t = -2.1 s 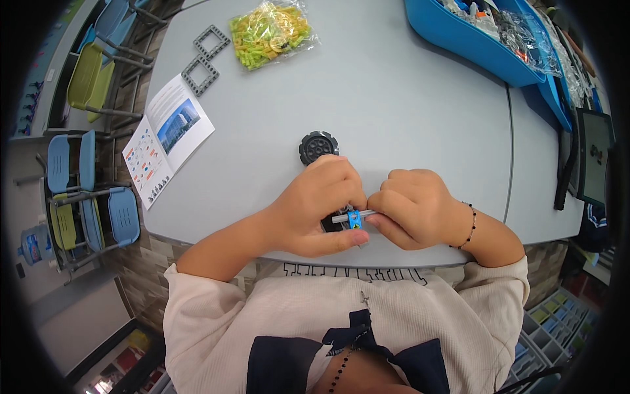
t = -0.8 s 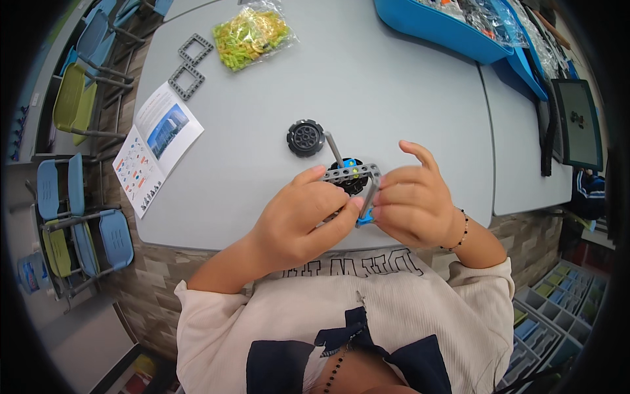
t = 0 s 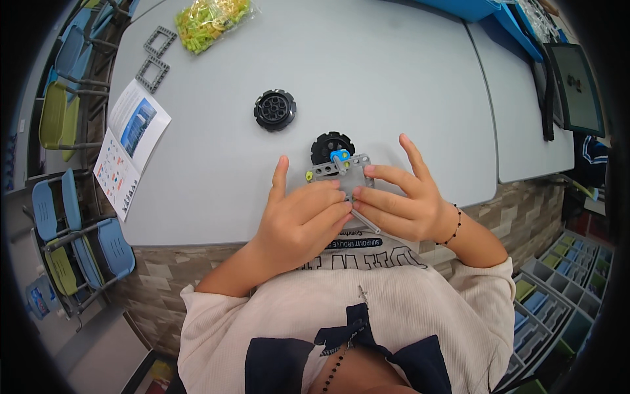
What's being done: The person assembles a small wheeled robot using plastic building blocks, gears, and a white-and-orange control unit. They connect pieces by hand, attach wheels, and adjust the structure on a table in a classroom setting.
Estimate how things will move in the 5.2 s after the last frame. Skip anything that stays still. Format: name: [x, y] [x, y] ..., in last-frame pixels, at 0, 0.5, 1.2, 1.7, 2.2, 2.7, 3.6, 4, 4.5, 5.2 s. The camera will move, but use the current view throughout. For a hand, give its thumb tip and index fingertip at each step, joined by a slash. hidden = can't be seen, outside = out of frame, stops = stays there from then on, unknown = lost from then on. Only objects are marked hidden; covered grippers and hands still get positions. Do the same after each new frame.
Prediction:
gray block frame with blue connectors: [345, 177] [329, 181] [319, 181] [312, 171] [321, 227] [317, 250] [174, 164] [200, 94] [222, 108] [178, 106]
black toy wheel: [333, 152] [322, 156] [305, 159] [299, 152] hidden hidden [197, 184] [209, 124] [228, 132] [176, 142]
gray axle rod: [365, 221] [348, 231] [348, 234] [356, 230] [368, 223] [379, 153] [385, 66] outside outside hidden
gray axle rod: [340, 165] [316, 182] [309, 189] [308, 174] [297, 184] [303, 190] [177, 139] [210, 118] [240, 102] [207, 119]
left hand: [344, 215]/[341, 210] [332, 222]/[329, 218] [321, 214]/[316, 219] [319, 211]/[315, 210] [320, 250]/[316, 235] [329, 249]/[318, 240] [181, 155]/[153, 160] [177, 69]/[180, 92] [201, 92]/[211, 103] [147, 75]/[177, 96]
right hand: [368, 209]/[369, 206] [354, 216]/[355, 211] [346, 211]/[342, 206] [339, 214]/[343, 200] [350, 230]/[356, 206] [338, 249]/[358, 238] [397, 77]/[392, 81] outside outside outside

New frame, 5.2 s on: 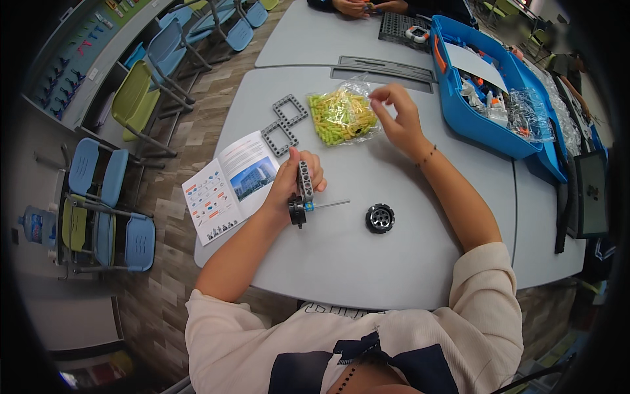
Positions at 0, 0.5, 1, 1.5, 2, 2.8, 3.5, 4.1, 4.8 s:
gray block frame with blue connectors: [306, 183] [343, 203] [376, 248] [388, 264] [395, 277] [401, 279] [412, 287] [441, 252] [449, 220]
black toy wheel: [296, 211] [331, 208] [359, 260] [371, 267] [382, 301] [383, 285] [398, 297] [283, 232] [391, 269]
gray axle rod: [328, 205] [357, 211] [384, 258] [401, 269] [409, 277] [423, 290] [431, 293] [327, 227] hidden
left hand: [288, 144]/[306, 174] [309, 163]/[331, 163] [381, 267]/[374, 240] [390, 275]/[384, 245] [399, 314]/[400, 282] [393, 325]/[395, 258] [409, 333]/[410, 275] [293, 225]/[287, 204] [412, 283]/[402, 245]
right hand: [373, 104]/[372, 97] [361, 211]/[366, 212] [386, 267]/[394, 266] [405, 278]/[413, 277] [399, 303]/[412, 297] [398, 302]/[403, 242] [410, 296]/[419, 279] [440, 244]/[447, 240] [390, 280]/[395, 265]

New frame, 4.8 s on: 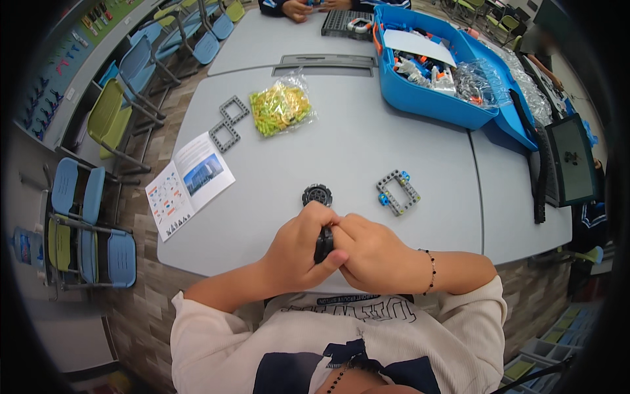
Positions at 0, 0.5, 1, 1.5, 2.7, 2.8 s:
black toy wheel: [324, 244] [162, 258] [279, 186] [292, 182] [293, 190] [293, 191]
gray axle rod: hidden hidden [364, 156] [344, 98] [335, 79] [334, 77]
left hand: [349, 258]/[333, 219] [149, 262]/[144, 231] [291, 189]/[287, 175] [302, 188]/[304, 171] [303, 194]/[305, 177] [302, 196]/[305, 179]
right hand: [332, 259]/[333, 243] [351, 236]/[358, 233] [375, 161]/[369, 158] [347, 101]/[346, 99] [346, 76]/[337, 74] [347, 77]/[339, 74]

